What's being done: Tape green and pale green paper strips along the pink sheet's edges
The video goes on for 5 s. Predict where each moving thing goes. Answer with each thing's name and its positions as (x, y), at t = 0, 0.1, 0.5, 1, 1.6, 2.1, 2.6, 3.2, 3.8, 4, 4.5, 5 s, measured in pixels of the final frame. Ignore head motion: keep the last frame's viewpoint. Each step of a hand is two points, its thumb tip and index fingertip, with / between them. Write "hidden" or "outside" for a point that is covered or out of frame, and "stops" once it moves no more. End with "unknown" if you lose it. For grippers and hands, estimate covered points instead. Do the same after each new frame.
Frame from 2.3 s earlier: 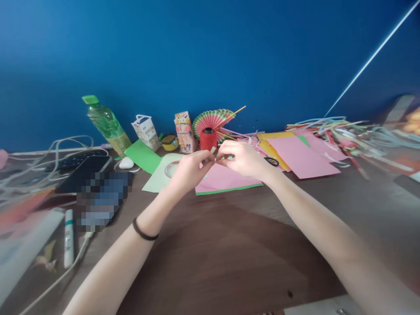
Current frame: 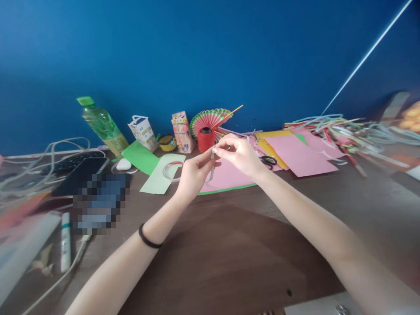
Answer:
pale green paper strip: (212, 171) (212, 171) (211, 172) (212, 171) (211, 168) (213, 170) (211, 159) (213, 161) (205, 165) (211, 156) stops
left hand: (217, 161)/(217, 146) (216, 161)/(217, 146) (213, 160)/(216, 149) (211, 161)/(215, 147) (215, 156)/(217, 158) (217, 158)/(219, 161) (214, 162)/(216, 167) (217, 165)/(218, 169) (212, 158)/(214, 163) (212, 158)/(215, 159) (211, 162)/(218, 163) (212, 162)/(217, 163)
right hand: (214, 150)/(216, 154) (215, 150)/(217, 154) (214, 151)/(216, 154) (214, 152)/(216, 155) (217, 145)/(217, 152) (215, 152)/(218, 156) (211, 155)/(217, 158) (214, 157)/(220, 163) (219, 144)/(218, 148) (215, 153)/(211, 157) (215, 155)/(214, 161) (217, 154)/(214, 159)

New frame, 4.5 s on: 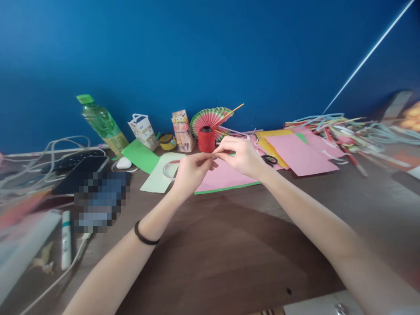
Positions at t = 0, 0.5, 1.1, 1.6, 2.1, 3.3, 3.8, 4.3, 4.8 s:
white tape backing piece: hidden (213, 152) (242, 134) (257, 141) hidden hidden hidden hidden hidden
left hand: (212, 160)/(219, 162) (213, 160)/(218, 162) (210, 158)/(214, 162) (206, 161)/(213, 155) (216, 160)/(214, 163) (209, 159)/(212, 165) (213, 156)/(218, 159) (213, 160)/(222, 163) (213, 160)/(220, 162)
right hand: (215, 153)/(215, 160) (217, 153)/(215, 158) (247, 133)/(245, 135) (259, 142)/(258, 144) (229, 138)/(227, 146) (230, 133)/(231, 139) (217, 152)/(214, 156) (219, 154)/(217, 157) (219, 152)/(219, 154)

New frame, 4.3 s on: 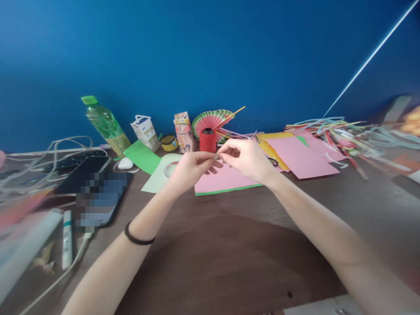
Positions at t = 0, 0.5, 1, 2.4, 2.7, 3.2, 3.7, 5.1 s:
white tape backing piece: hidden (218, 153) (234, 138) hidden hidden hidden hidden hidden
left hand: (215, 162)/(223, 164) (215, 162)/(222, 164) (209, 161)/(213, 166) (217, 168)/(214, 173) (213, 167)/(211, 172) (216, 167)/(215, 171) (214, 168)/(215, 172) (205, 162)/(206, 168)
right hand: (221, 156)/(218, 159) (221, 154)/(221, 156) (243, 135)/(241, 136) (217, 164)/(217, 167) (219, 167)/(218, 168) (218, 167)/(218, 169) (217, 167)/(217, 171) (221, 161)/(220, 164)

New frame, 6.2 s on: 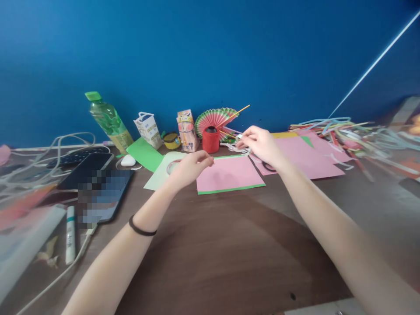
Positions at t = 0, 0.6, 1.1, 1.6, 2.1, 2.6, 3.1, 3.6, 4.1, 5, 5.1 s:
pale green paper strip: (213, 159) (212, 160) (220, 160) (218, 161) (216, 167) (217, 163) (215, 161) (218, 162) stops
left hand: (211, 160)/(213, 167) (210, 161)/(214, 166) (215, 165)/(220, 155) (211, 164)/(208, 170) (215, 171)/(213, 176) (214, 165)/(215, 169) (211, 154)/(212, 156) (215, 160)/(217, 166) (216, 161)/(217, 167) (215, 162)/(217, 169) (214, 164)/(217, 168)
right hand: (240, 139)/(244, 140) (247, 141)/(251, 143) (232, 161)/(233, 161) (233, 161)/(233, 162) (223, 160)/(218, 163) (221, 165)/(222, 167) (221, 164)/(222, 166) (221, 164)/(219, 165) (222, 165)/(219, 168) stops

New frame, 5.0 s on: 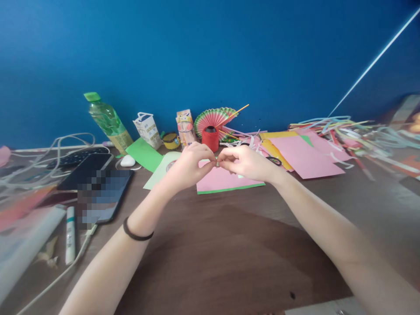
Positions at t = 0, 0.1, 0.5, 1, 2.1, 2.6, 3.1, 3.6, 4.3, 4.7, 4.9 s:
pale green paper strip: (217, 164) (217, 164) (236, 172) (228, 138) (263, 139) (219, 168) (216, 175) (215, 179) (215, 177) (213, 179) (209, 176)
pink sheet with green edges: (228, 176) (228, 176) (228, 176) (228, 176) (226, 173) (222, 178) (222, 178) (222, 178) (222, 178) (220, 176) (217, 174)
white tape backing piece: hidden hidden (214, 159) (200, 155) hidden hidden hidden hidden hidden hidden hidden
left hand: (213, 162)/(216, 168) (212, 164)/(215, 168) (206, 160)/(209, 163) (192, 158)/(194, 162) (200, 184)/(199, 180) (207, 154)/(211, 161) (212, 171)/(208, 184) (207, 180)/(206, 182) (199, 180)/(198, 183) (189, 181)/(187, 184) (184, 175)/(180, 181)
right hand: (221, 165)/(219, 169) (221, 165)/(220, 169) (222, 161)/(221, 164) (232, 141)/(235, 144) (265, 142)/(264, 142) (226, 167)/(223, 169) (224, 174)/(218, 175) (224, 182)/(220, 180) (233, 175)/(228, 177) (231, 182)/(234, 180) (228, 182)/(230, 180)

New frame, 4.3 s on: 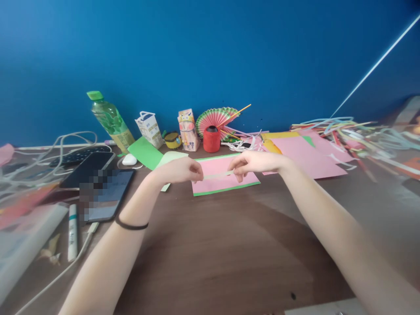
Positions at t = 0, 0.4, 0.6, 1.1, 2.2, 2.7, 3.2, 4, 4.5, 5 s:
pale green paper strip: (217, 177) (214, 178) (210, 175) (215, 174) (219, 187) stops
left hand: (201, 179)/(199, 183) (191, 180)/(188, 183) (185, 174)/(182, 180) (190, 176)/(188, 178) (189, 189)/(189, 187) stops
right hand: (234, 175)/(229, 176) (232, 181)/(235, 179) (229, 181)/(232, 179) (241, 175)/(238, 173) (240, 189)/(247, 185) (241, 189)/(247, 186) (240, 190)/(247, 186) (239, 189)/(248, 186) stops

